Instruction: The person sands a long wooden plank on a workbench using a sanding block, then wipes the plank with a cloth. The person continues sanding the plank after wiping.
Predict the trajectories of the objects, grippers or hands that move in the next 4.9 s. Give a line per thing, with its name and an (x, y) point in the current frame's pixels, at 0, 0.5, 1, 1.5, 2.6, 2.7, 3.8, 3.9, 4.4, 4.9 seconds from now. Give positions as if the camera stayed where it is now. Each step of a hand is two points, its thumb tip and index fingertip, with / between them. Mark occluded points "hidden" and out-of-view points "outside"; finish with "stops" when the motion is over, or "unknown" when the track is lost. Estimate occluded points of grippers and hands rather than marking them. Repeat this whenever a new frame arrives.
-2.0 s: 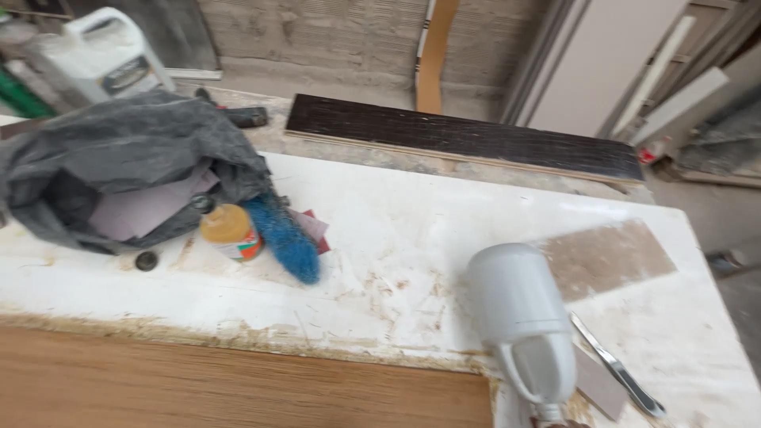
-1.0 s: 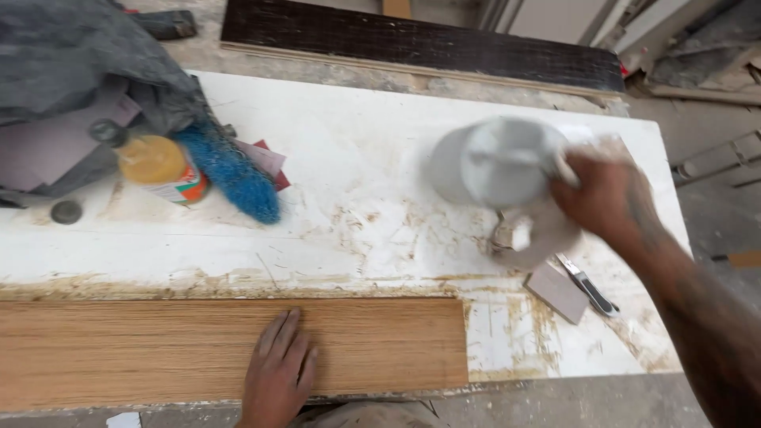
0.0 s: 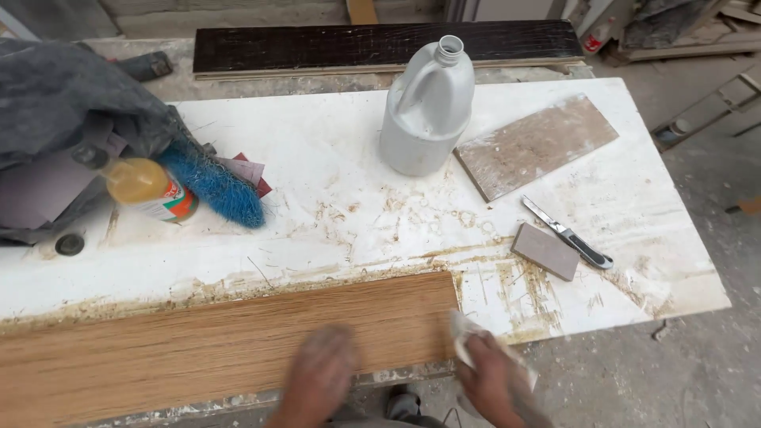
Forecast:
off-white cloth rag: (478, 341) (416, 309) (417, 317) (416, 324) (435, 310) (409, 313) (418, 318) (415, 305) (423, 317) (414, 312)
left hand: (352, 360)/(357, 345) (275, 349)/(277, 344) (279, 349)/(284, 347) (279, 348)/(284, 341) (279, 350)/(285, 348) stops
right hand: (459, 340)/(460, 332) (415, 332)/(414, 325) (417, 335)/(415, 331) (422, 340)/(418, 328) (436, 336)/(438, 310) (414, 335)/(414, 319) (425, 337)/(421, 326) (416, 322)/(419, 316) (428, 337)/(426, 330) (419, 337)/(418, 317)

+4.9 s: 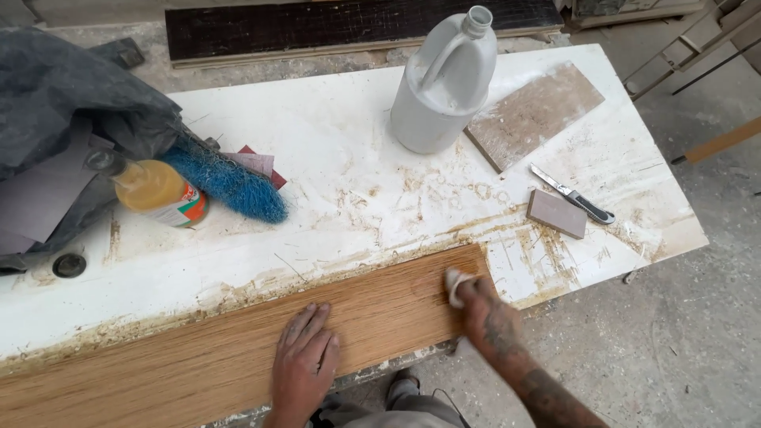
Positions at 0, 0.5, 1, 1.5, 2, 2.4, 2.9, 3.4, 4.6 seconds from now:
off-white cloth rag: (457, 287) (451, 299) (485, 370) (483, 323) (480, 314) (478, 328) (484, 321) (489, 333) (486, 341)
left hand: (337, 342)/(338, 341) (336, 343)/(338, 343) (336, 342)/(336, 324) (335, 341)/(336, 333) stops
right hand: (466, 309)/(461, 290) (462, 314)/(456, 296) (513, 390)/(507, 371) (487, 340)/(486, 332) (481, 316)/(476, 316) (481, 347)/(479, 331) (491, 353)/(481, 331) (489, 352)/(487, 338) (492, 354)/(493, 333)

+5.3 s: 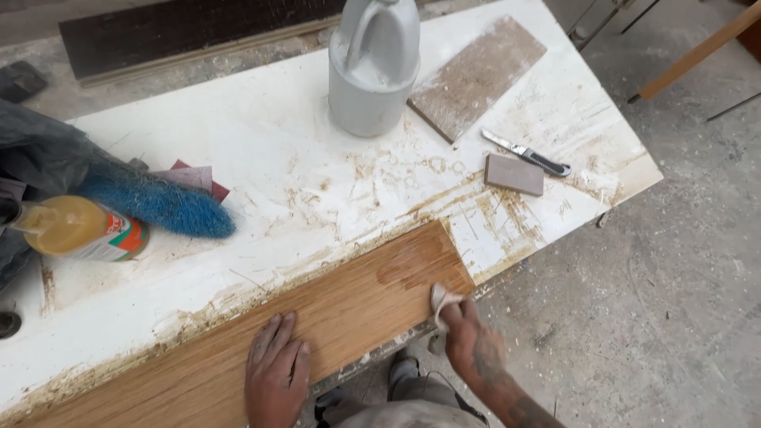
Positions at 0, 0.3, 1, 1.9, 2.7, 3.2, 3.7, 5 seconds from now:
off-white cloth rag: (442, 306) (447, 314) (458, 317) (469, 334) (468, 304) (463, 296) stops
right hand: (456, 294)/(453, 300) (461, 324)/(451, 305) (465, 324)/(464, 304) (482, 283)/(466, 289) (458, 288)/(459, 278) (454, 276)/(461, 271) stops

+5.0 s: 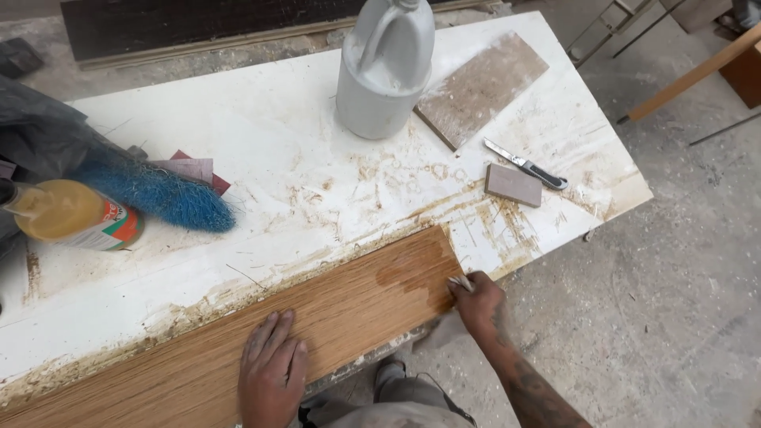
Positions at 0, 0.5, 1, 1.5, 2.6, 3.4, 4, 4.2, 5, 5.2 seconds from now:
off-white cloth rag: (453, 309) (452, 310) (440, 302) (415, 290) (611, 137) (585, 154) stops
black-handled utility knife: (526, 165) (526, 165) (526, 165) (526, 165) (526, 165) (540, 169) (542, 319) (514, 327) (494, 353) (487, 362)
left hand: (302, 346)/(303, 333) (303, 344)/(303, 340) (306, 344)/(306, 340) (301, 353)/(301, 345) (409, 285)/(392, 267) (497, 277)/(476, 259) (455, 287)/(456, 266) (417, 255)/(409, 235) (396, 306)/(390, 280) (394, 305)/(388, 281)
right hand: (450, 286)/(458, 285) (445, 291)/(452, 282) (423, 243)/(428, 245) (409, 274)/(413, 271) (673, 84)/(678, 83) (533, 161)/(534, 159) (538, 312)/(540, 300) (513, 326)/(501, 321) (418, 299)/(426, 305) (441, 277)/(450, 291)

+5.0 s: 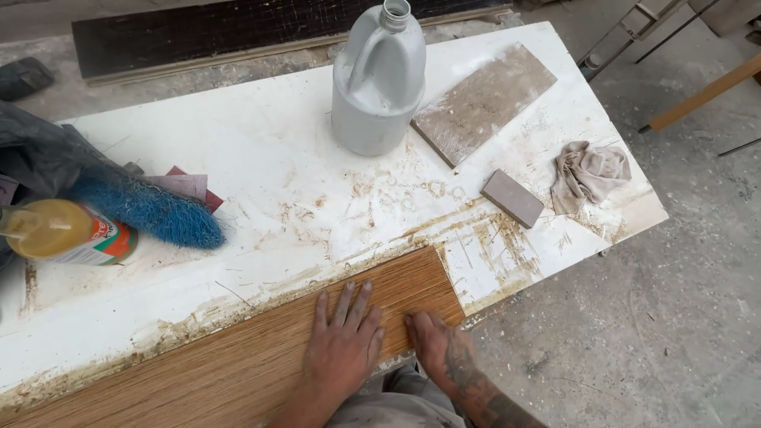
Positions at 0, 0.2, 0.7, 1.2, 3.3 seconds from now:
black-handled utility knife: (484, 386) (476, 394) (478, 394) (480, 394) (449, 385)
left hand: (384, 333)/(379, 305) (382, 332)/(378, 305) (379, 327)/(374, 302) (378, 325)/(371, 303) (363, 322)/(358, 298)
right hand: (409, 324)/(418, 330) (432, 302)/(442, 317) (417, 317)/(418, 324) (442, 308)/(438, 309) (433, 306)/(427, 309)

